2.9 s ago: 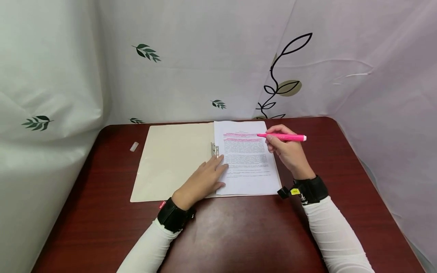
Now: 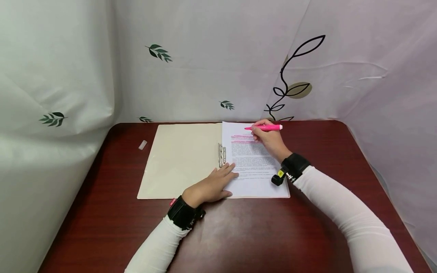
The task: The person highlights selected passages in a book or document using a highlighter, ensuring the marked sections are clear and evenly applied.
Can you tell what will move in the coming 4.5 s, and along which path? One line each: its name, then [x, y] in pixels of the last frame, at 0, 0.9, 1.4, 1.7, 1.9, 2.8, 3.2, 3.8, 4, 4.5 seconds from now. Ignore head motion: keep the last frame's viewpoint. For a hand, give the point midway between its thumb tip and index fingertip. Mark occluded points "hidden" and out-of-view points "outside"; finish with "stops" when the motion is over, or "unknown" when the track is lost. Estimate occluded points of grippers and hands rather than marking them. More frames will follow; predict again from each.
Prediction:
pink highlighter: [264, 127] [250, 136] [248, 137] stops
right hand: [250, 127] [237, 137] [235, 140] [235, 141] stops

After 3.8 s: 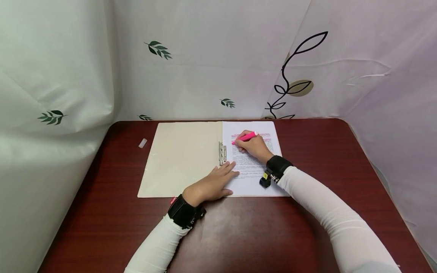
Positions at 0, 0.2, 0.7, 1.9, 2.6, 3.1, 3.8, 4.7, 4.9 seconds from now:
pink highlighter: [246, 137] [246, 137] [246, 137] [247, 137] [249, 136] [250, 136] [252, 137] stops
right hand: [234, 142] [234, 142] [234, 142] [236, 142] [238, 142] [239, 141] [241, 142] stops

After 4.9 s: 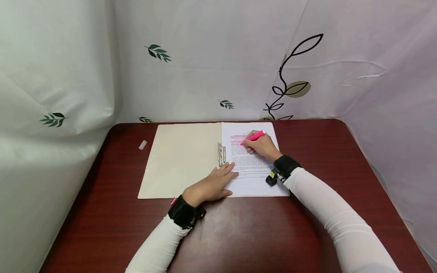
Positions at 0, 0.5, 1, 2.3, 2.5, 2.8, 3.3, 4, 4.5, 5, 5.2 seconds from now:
pink highlighter: [253, 137] [254, 137] [255, 137] [258, 137] [258, 137] [259, 137] [261, 138] [263, 137] stops
right hand: [243, 142] [243, 142] [244, 142] [248, 142] [248, 142] [248, 142] [250, 142] [252, 142] stops

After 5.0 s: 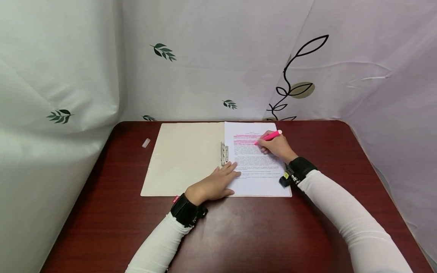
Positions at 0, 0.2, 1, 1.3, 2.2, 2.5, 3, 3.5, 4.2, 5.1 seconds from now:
pink highlighter: [269, 137] [269, 137] [271, 137] [272, 137] [274, 137] [275, 137] [276, 137] [279, 137] [281, 137] [284, 138]
right hand: [257, 142] [258, 142] [260, 143] [261, 143] [263, 143] [264, 143] [265, 143] [267, 142] [269, 142] [272, 142]

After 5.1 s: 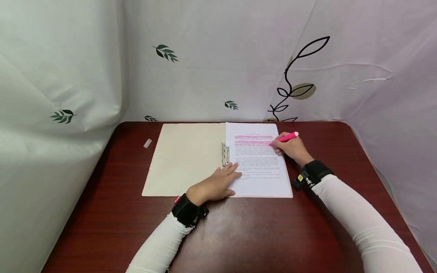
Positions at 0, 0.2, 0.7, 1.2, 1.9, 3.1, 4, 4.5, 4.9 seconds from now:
pink highlighter: [285, 139] [285, 139] [287, 139] [289, 139] [291, 140] [277, 127] [256, 134] [252, 138] [250, 139]
right hand: [273, 143] [274, 143] [275, 143] [277, 143] [278, 141] [263, 128] [244, 136] [239, 140] [237, 142]

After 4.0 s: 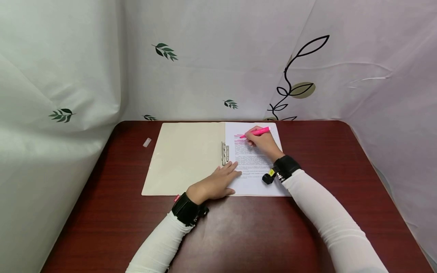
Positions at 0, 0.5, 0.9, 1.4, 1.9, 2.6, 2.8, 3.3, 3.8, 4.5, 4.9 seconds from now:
pink highlighter: [255, 133] [251, 137] [249, 138] [248, 139] [248, 139] [249, 139] [250, 139] [251, 138] stops
right hand: [243, 135] [239, 140] [237, 141] [236, 143] [236, 143] [238, 143] [239, 143] [239, 143] stops

